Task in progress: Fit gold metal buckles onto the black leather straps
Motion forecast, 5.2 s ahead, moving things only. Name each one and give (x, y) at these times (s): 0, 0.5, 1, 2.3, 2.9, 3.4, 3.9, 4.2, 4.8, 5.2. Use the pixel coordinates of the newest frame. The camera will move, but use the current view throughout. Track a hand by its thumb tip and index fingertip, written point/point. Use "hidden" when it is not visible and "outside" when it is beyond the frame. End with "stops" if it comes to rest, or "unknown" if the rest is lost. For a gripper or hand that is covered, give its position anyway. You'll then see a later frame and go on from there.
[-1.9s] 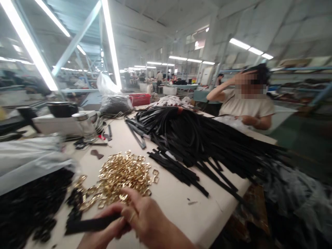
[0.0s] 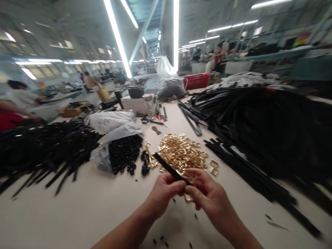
black leather strap with gold buckle: (172, 172) (150, 158) hidden hidden hidden hidden hidden hidden hidden hidden
short black leather strap: hidden hidden hidden hidden (229, 149) (236, 152) (199, 154) (184, 173) (182, 176) (174, 182)
left hand: (191, 183)/(191, 182) (155, 158)/(159, 155) (94, 149)/(93, 145) (124, 159)/(124, 155) (118, 160)/(116, 153) (160, 166)/(160, 162) (164, 171)/(165, 162) (163, 167)/(164, 168) (162, 166)/(164, 160) (160, 164)/(163, 160)

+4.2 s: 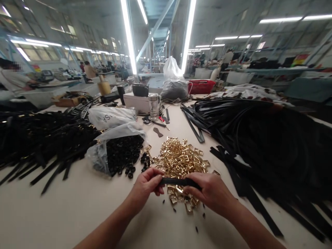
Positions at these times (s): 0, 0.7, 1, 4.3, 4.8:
short black leather strap: (186, 183) (184, 186) (175, 192) hidden (184, 195)
left hand: (164, 174)/(164, 175) (164, 174)/(165, 166) (162, 172)/(165, 167) unknown
right hand: (186, 185)/(189, 181) (178, 189)/(175, 181) (176, 200)/(179, 207) unknown

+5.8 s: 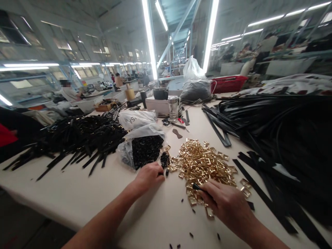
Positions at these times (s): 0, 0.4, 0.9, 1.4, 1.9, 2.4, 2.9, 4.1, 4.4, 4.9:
short black leather strap: (206, 194) (212, 193) (205, 197) (208, 198) (209, 198) (206, 196) (203, 195) (213, 194) (212, 192) (216, 191)
small black keeper loop: (167, 174) (186, 180) (193, 186) (192, 187) (191, 188) (195, 186) hidden (197, 183) (197, 182) (201, 181)
left hand: (164, 178)/(166, 178) (188, 174)/(184, 175) (194, 183)/(188, 184) (197, 186)/(192, 187) (195, 186)/(192, 187) (195, 187)/(192, 185) (198, 190)/(193, 190) (162, 166)/(162, 167) (169, 175)/(172, 176) (173, 171)/(171, 174)
right hand: (202, 190)/(206, 197) (203, 188)/(202, 191) (199, 191)/(201, 198) (198, 189)/(201, 198) (198, 190)/(199, 196) (198, 189)/(198, 190) (195, 193)/(192, 180) (203, 186)/(206, 192) (203, 185)/(205, 191) (207, 184)/(211, 189)

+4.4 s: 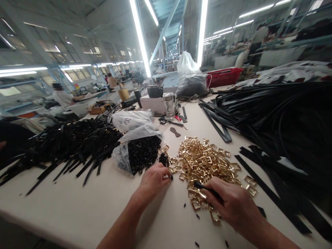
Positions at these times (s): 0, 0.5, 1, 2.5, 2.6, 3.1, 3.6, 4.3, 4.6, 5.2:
short black leather strap: (215, 194) (219, 193) (224, 186) (214, 193) (216, 192) (216, 192) (214, 193) (206, 192) (213, 193) (215, 196)
small black keeper loop: (198, 185) (201, 182) (207, 177) (198, 185) (199, 183) (199, 183) (198, 184) hidden hidden hidden
gold metal buckle: hidden hidden hidden (191, 183) (192, 181) (190, 178) (193, 181) (195, 182) (195, 183) (196, 188)
left hand: (167, 178)/(170, 179) (171, 174)/(170, 176) (180, 169)/(181, 171) (194, 176)/(189, 173) (192, 175)/(188, 172) (190, 175)/(186, 171) (196, 178)/(196, 179) (198, 185)/(193, 178) (196, 181)/(192, 181) (198, 189)/(195, 188)
right hand: (205, 188)/(207, 194) (209, 186)/(213, 191) (214, 179)/(216, 184) (203, 188)/(203, 189) (205, 187)/(204, 189) (204, 188)/(205, 191) (203, 187)/(205, 191) (205, 189)/(209, 197) (203, 189)/(205, 193) (202, 193)/(202, 195)

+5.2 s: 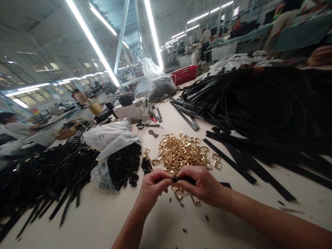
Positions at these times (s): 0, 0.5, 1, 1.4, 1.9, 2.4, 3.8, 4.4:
short black leather strap: (188, 180) (189, 180) (187, 181) (187, 183) (186, 182) (179, 184) (175, 182) (178, 181)
gold metal buckle: (172, 180) (172, 179) (173, 182) (175, 183) (174, 183) (172, 183) (176, 182) (178, 180)
right hand: (178, 182)/(179, 183) (178, 183)/(178, 184) (176, 184)/(177, 185) (177, 184)/(178, 187) (183, 187)/(180, 190) (182, 188)/(183, 189) (177, 184)/(181, 192) (179, 183)/(184, 191)

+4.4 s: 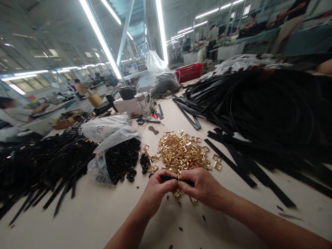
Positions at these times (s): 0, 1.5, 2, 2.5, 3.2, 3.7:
short black leather strap: (177, 180) (174, 175) (176, 179) (174, 191) (174, 168) (173, 155)
gold metal buckle: (178, 178) (176, 176) (176, 178) (175, 184) (174, 175) (176, 171)
right hand: (179, 182)/(184, 190) (178, 180)/(182, 186) (179, 183)/(181, 184) (179, 185)/(185, 188) (172, 180)/(169, 177) (175, 176)/(170, 173)

